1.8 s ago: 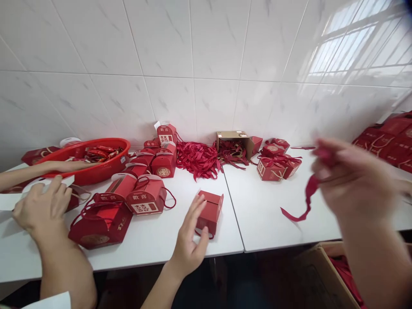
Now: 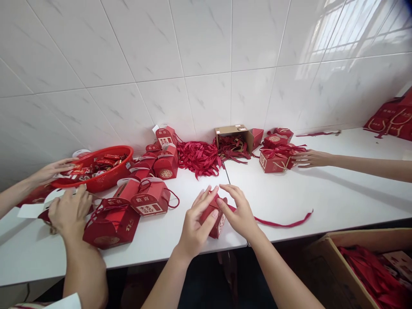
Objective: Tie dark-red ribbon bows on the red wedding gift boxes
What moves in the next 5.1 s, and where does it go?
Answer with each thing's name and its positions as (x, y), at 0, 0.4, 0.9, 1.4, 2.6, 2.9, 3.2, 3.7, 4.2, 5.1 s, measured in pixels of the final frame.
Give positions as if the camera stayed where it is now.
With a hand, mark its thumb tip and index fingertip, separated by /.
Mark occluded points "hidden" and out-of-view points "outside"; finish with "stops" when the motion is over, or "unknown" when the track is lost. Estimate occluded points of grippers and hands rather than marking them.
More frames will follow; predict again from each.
red gift box with red cord handle: (213, 216) (210, 214) (214, 229) (215, 229) (217, 226) stops
dark-red ribbon: (274, 224) (246, 213) (243, 220) (244, 223) (218, 212) (217, 215) (230, 212) (225, 208) (217, 209) (208, 184)
left hand: (216, 211)/(219, 189) (203, 198)/(190, 188) (203, 209)/(204, 202) (206, 219)/(196, 198) (208, 211)/(204, 221) (200, 213)/(195, 222) (194, 227)/(198, 236) (186, 210)/(189, 210) (167, 189)/(167, 186) (210, 190)/(197, 179)
right hand: (219, 199)/(217, 189) (274, 212)/(260, 217) (210, 208)/(211, 219) (211, 209)/(212, 219) (227, 206)/(239, 218) (235, 204)/(246, 213) (242, 220)/(244, 235) (252, 209)/(253, 208) (260, 186)/(257, 182) (209, 187)/(206, 188)

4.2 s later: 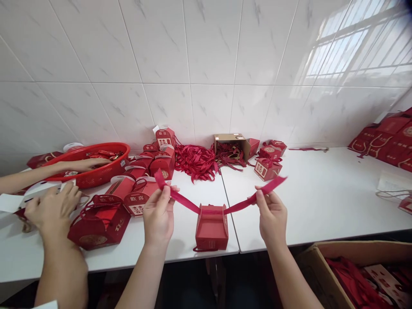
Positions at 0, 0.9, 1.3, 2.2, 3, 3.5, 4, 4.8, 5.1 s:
red gift box with red cord handle: (212, 228) (212, 228) (212, 228) (212, 228) (210, 227) (216, 228) (224, 232) stops
dark-red ribbon: (216, 211) (210, 187) (200, 201) (214, 223) (209, 220) (215, 220) (216, 220) (225, 223) (223, 226)
left hand: (169, 187)/(168, 185) (211, 191)/(199, 180) (196, 187)/(197, 177) (188, 218)/(185, 217) (205, 216)/(196, 217) (197, 221)/(193, 220) (217, 226)/(221, 230) (225, 231)/(232, 233) (223, 229)/(227, 232)
right hand: (257, 192)/(254, 188) (212, 188)/(208, 188) (219, 194)/(207, 197) (250, 211)/(246, 204) (215, 223)/(219, 205) (238, 223)/(248, 227) (228, 220)/(228, 227) (233, 235)/(231, 233) (231, 235)/(229, 233)

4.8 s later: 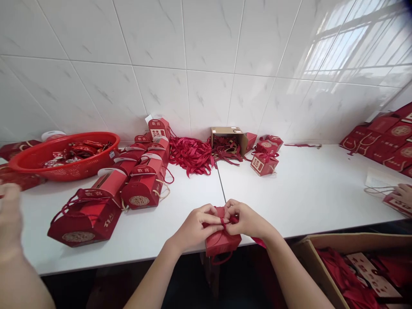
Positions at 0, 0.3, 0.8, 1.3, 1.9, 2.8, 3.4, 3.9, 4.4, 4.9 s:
red gift box with red cord handle: (222, 233) (222, 232) (220, 234) (219, 231) (220, 223) (309, 163) stops
red gift box with gold cord handle: (142, 191) (142, 191) (142, 191) (142, 191) (142, 191) (134, 190) (178, 217) (179, 217) stops
dark-red ribbon: (224, 221) (222, 224) (219, 225) (218, 222) (215, 214) (315, 159) stops
dark-red ribbon: hidden hidden hidden hidden hidden hidden (188, 169) (256, 127) (253, 153) (243, 167)
dark-red ribbon: hidden hidden hidden hidden hidden hidden hidden (230, 145) (236, 172) (233, 171)
left hand: (222, 227)/(229, 230) (220, 226)/(223, 228) (211, 217)/(211, 227) (200, 207)/(196, 221) (200, 226)/(197, 232) (148, 194)/(131, 190) (176, 233)/(172, 217) (177, 230)/(173, 214) stops
right hand: (229, 231)/(228, 229) (228, 231)/(225, 229) (233, 221)/(234, 223) (239, 222)/(238, 211) (221, 238)/(216, 213) (219, 204)/(216, 198) (187, 167)/(188, 167) (265, 115)/(265, 117) (253, 139)/(256, 143) (243, 151)/(243, 157)

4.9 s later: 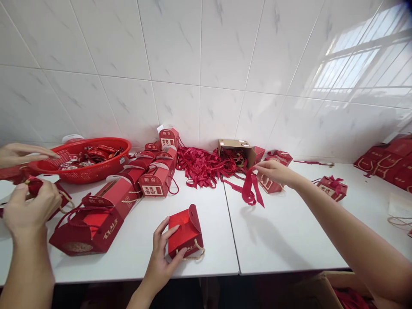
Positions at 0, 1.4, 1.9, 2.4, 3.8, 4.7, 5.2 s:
red gift box with gold cord handle: (185, 233) (184, 234) (185, 233) (199, 235) (203, 238) stops
dark-red ribbon: (252, 185) (242, 202) (266, 178) hidden (273, 263) (274, 265) (265, 259)
dark-red ribbon: (243, 191) (239, 204) stops
left hand: (180, 245)/(177, 228) (180, 245)/(177, 228) (181, 245)/(178, 227) (193, 244)/(198, 224) (203, 226)/(210, 224) (203, 222)/(207, 224) (195, 215)/(197, 215)
right hand: (254, 168)/(253, 174) (242, 191)/(247, 197) (264, 170)/(263, 172) unknown

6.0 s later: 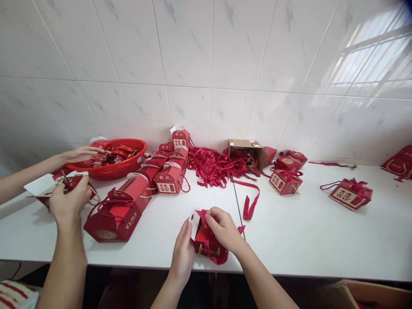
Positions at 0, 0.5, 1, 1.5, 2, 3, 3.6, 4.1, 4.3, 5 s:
red gift box with gold cord handle: (207, 236) (212, 239) (219, 235) stops
dark-red ribbon: (219, 253) (218, 250) (213, 232) (216, 232) (217, 224) (221, 226) (221, 226) (220, 224) (220, 222) (223, 219)
left hand: (192, 220)/(197, 211) (190, 222)/(196, 217) (172, 232)/(171, 238) (199, 222)/(196, 232) (190, 223)/(188, 236) (195, 227)/(188, 228) (173, 229)/(169, 231) (203, 242)/(203, 232) (189, 223)/(188, 214) (174, 190)/(180, 184)
right hand: (207, 214)/(209, 224) (204, 221)/(209, 231) (239, 215)/(233, 213) (229, 220)/(228, 212) (235, 222)/(234, 225) (247, 226)/(249, 236) (280, 235)/(277, 234) (238, 241)/(234, 244) (251, 225)/(245, 222) (279, 196)/(277, 198)

